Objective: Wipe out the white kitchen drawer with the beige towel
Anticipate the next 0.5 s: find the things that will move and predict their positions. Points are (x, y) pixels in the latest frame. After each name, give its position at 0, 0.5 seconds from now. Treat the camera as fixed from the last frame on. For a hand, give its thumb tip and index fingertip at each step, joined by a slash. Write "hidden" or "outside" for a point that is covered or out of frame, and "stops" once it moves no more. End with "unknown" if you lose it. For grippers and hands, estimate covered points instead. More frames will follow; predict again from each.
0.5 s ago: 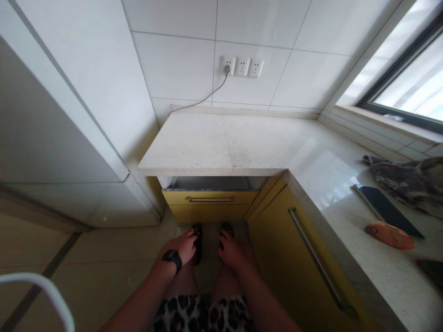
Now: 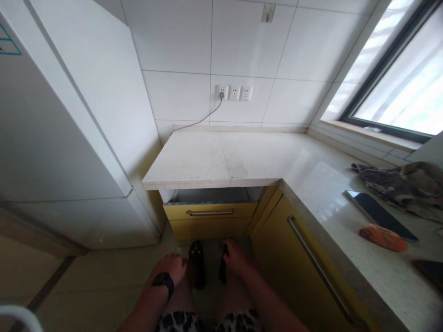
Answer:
right hand: (227, 255)/(223, 241) (222, 226)/(221, 211)

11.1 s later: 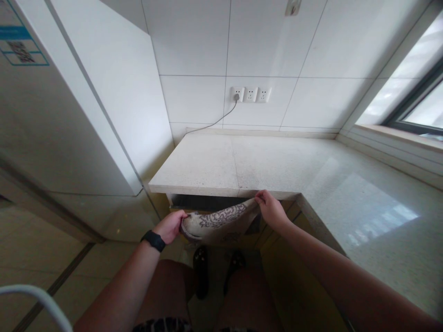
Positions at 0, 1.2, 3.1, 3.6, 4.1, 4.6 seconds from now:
beige patterned towel: (220, 223) (216, 215) (234, 142) (222, 144) (225, 158) (222, 169)

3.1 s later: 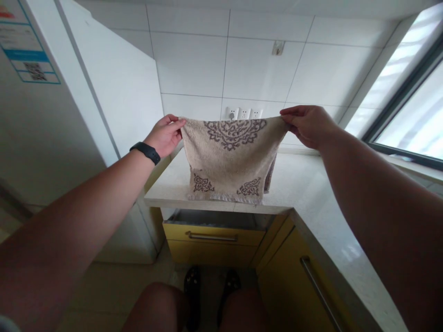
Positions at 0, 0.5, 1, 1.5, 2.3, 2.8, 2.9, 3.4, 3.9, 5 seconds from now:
beige patterned towel: (230, 159) (220, 160) (221, 172) (217, 182) (220, 193) (216, 190) (209, 191) (209, 190) (212, 189) (224, 182)
left hand: (186, 124)/(178, 123) (173, 106)/(166, 106) (184, 126)/(184, 125) (183, 162)/(182, 159) (199, 200)/(202, 187) (210, 190)/(213, 186) (197, 191)/(199, 186) (183, 183)/(182, 175) (206, 187)/(206, 176) (185, 189)/(184, 180)

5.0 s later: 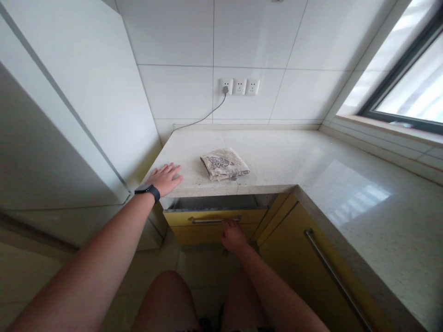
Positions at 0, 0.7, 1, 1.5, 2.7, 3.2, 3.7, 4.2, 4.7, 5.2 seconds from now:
white drawer with yellow front: (216, 213) (216, 214) (216, 216) (215, 217) (215, 224) (215, 231) (219, 236) (216, 238) stops
left hand: (182, 177)/(180, 167) (183, 177)/(181, 166) (182, 177)/(180, 166) (183, 177)/(181, 166) (182, 177)/(180, 167) (178, 181)/(177, 171) (176, 250)/(175, 228) outside/(214, 307) (203, 323)/(210, 292) (202, 325)/(210, 296)
right hand: (225, 234)/(223, 222) (215, 235)/(216, 222) (215, 243)/(217, 229) (215, 255)/(217, 241) (216, 268)/(218, 255) (217, 291)/(218, 272) (219, 308)/(219, 286) (220, 304)/(219, 290) (220, 318)/(217, 297) (220, 318)/(217, 294)

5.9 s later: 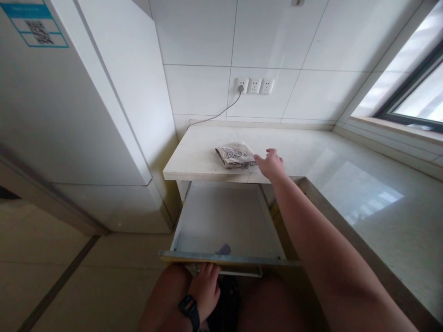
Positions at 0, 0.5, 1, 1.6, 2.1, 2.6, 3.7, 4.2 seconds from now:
beige patterned towel: (236, 156) (238, 157) (262, 202) (233, 212) (228, 215) (236, 214) stops
small purple scrap: (224, 250) (224, 250) (224, 250) (224, 250) (224, 250) (224, 250) (276, 224) hidden
left hand: (215, 289)/(221, 273) (214, 287)/(220, 274) (217, 287)/(220, 271) (216, 282)/(220, 271) stops
right hand: (255, 157)/(267, 153) (249, 160)/(256, 161) (285, 196)/(271, 195) (233, 224)/(231, 216) (233, 229)/(227, 219) (232, 233)/(226, 216) (274, 230)/(278, 230) (242, 236)/(238, 220)

